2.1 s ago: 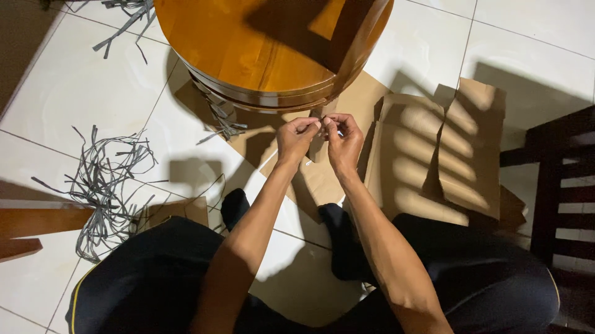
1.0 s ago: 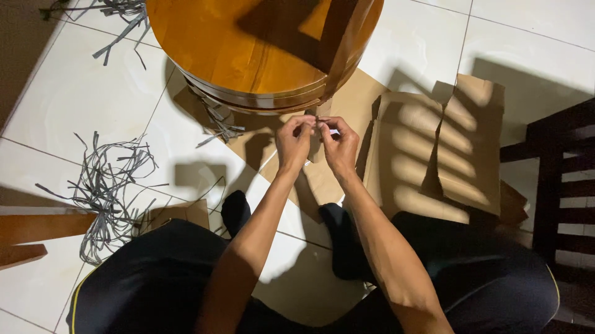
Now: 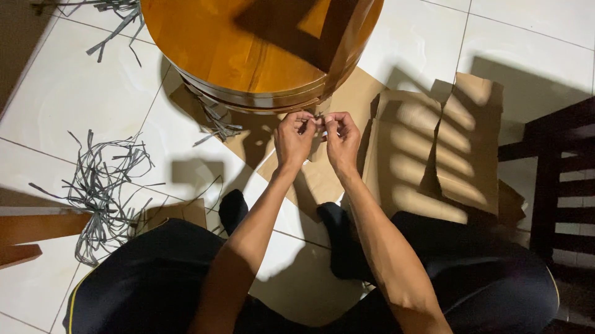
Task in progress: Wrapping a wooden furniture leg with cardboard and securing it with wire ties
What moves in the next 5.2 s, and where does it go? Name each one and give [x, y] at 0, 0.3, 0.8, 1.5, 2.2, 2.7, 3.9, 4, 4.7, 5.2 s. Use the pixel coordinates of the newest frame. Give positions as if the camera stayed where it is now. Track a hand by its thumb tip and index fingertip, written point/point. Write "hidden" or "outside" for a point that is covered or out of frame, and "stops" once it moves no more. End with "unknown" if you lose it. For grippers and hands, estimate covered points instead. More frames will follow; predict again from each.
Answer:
gray wire tie: [318, 118] [316, 118] [319, 119] [320, 123] [319, 123] hidden [335, 121] stops
gray wire tie: [213, 184] [213, 184] [213, 184] [213, 184] [213, 184] [213, 184] [242, 166] [262, 180] [342, 131] [342, 131]
left hand: [312, 123]/[313, 119] [312, 123]/[313, 119] [313, 124]/[312, 121] [316, 126]/[314, 124] [316, 117]/[316, 121] [270, 175]/[267, 172] [241, 183]/[243, 172] [264, 186]/[263, 176] [327, 140]/[312, 126] [313, 143]/[308, 131]
right hand: [329, 117]/[325, 117] [317, 120]/[328, 108] [335, 122]/[331, 125] [336, 131]/[333, 132] [316, 138]/[325, 131] [294, 192]/[296, 190] [258, 166]/[255, 166] [263, 167]/[261, 168] [343, 130]/[337, 120] [319, 133]/[325, 123]

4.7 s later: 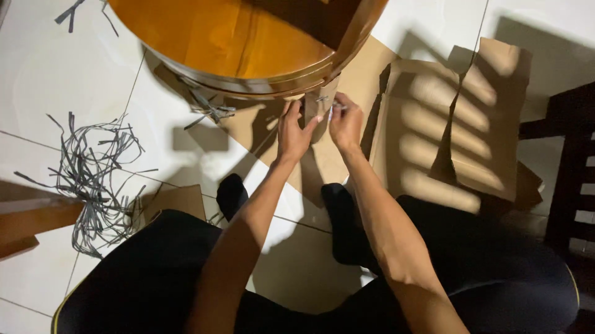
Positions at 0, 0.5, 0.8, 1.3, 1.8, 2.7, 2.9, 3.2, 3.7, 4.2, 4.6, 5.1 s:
gray wire tie: [335, 108] [333, 110] [330, 109] [307, 122] [312, 120] [300, 116] hidden hidden hidden hidden hidden hidden
left hand: [318, 118]/[301, 101] [302, 122]/[297, 108] [291, 101]/[282, 95] [293, 114]/[296, 114] [300, 121]/[300, 125] [294, 107]/[293, 123] [296, 100]/[292, 114] [296, 102]/[289, 104] [302, 109]/[301, 114] [312, 115]/[304, 114] [311, 109]/[308, 113] [314, 106]/[300, 99]
right hand: [336, 106]/[329, 95] [307, 113]/[313, 101] [308, 112]/[314, 103] [310, 113]/[328, 102] [327, 113]/[326, 110] [302, 114]/[328, 99] [302, 113]/[329, 99] [302, 113]/[329, 100] [306, 114]/[328, 102] [312, 114]/[325, 97] [310, 111]/[327, 95] [311, 110]/[324, 92]

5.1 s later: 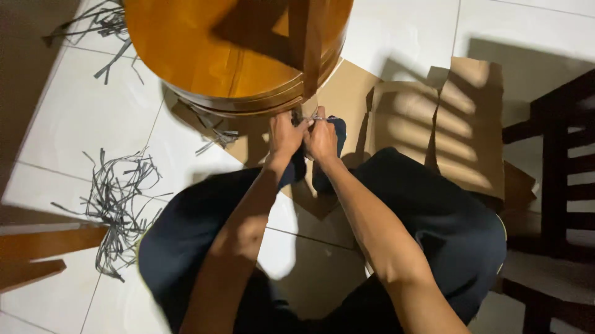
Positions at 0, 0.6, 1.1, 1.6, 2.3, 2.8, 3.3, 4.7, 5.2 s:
gray wire tie: hidden hidden [309, 142] [309, 119] [302, 131] [298, 131] [298, 130] [307, 97] [312, 113]
left hand: [307, 124]/[295, 119] [305, 119]/[293, 112] [305, 120]/[295, 115] [302, 121]/[289, 107] [290, 112]/[287, 111] [295, 129]/[293, 123] [307, 136]/[303, 120] [283, 109]/[285, 111] [285, 128]/[286, 126]
right hand: [305, 127]/[315, 112] [331, 128]/[341, 112] [311, 118]/[315, 122] [332, 107]/[326, 111] [314, 134]/[310, 136] [302, 141]/[300, 144] [300, 136]/[300, 139] [320, 95]/[316, 95] [322, 119]/[313, 106]

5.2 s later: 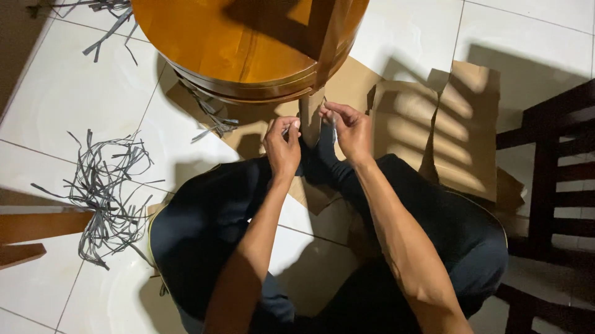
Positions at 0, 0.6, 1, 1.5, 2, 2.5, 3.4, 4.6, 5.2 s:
gray wire tie: [324, 109] [312, 121] [313, 118] [309, 116] [311, 116] [313, 113] [315, 113] [313, 119] [316, 113]
left hand: [295, 123]/[297, 121] [318, 135]/[319, 134] [307, 123]/[311, 120] [307, 122]/[312, 109] [306, 119]/[312, 111] [311, 111]/[311, 127] [294, 113]/[294, 114] [296, 110]/[300, 114] [290, 113]/[287, 113]
right hand: [333, 116]/[326, 103] [314, 117]/[312, 112] [314, 121]/[307, 118] [315, 117]/[313, 119] [317, 116]/[315, 115] [322, 117]/[316, 114] [324, 114]/[322, 113] [330, 116]/[321, 120] [347, 99]/[339, 104]

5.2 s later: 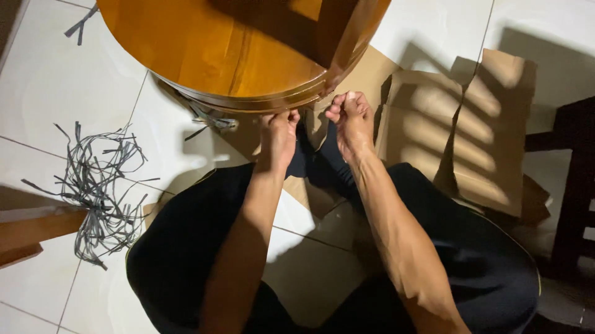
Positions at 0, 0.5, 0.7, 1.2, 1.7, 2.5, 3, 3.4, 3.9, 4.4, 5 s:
left hand: [288, 106]/[284, 106] [316, 111]/[307, 107] [313, 110]/[307, 109] [310, 112]/[307, 110] [309, 111]/[308, 108] [307, 106]/[305, 106] [312, 107]/[311, 111] [313, 109]/[312, 111] [311, 110]/[310, 110] [311, 111]/[310, 110] [313, 117]/[313, 111]
right hand: [354, 92]/[344, 98] [354, 92]/[344, 97] [355, 95]/[347, 100] [325, 108]/[325, 111] [323, 108]/[322, 112] [310, 122]/[305, 121] [310, 122]/[307, 125] [316, 119]/[316, 116] [311, 122]/[313, 113] [320, 113]/[316, 111] [318, 114]/[315, 114]

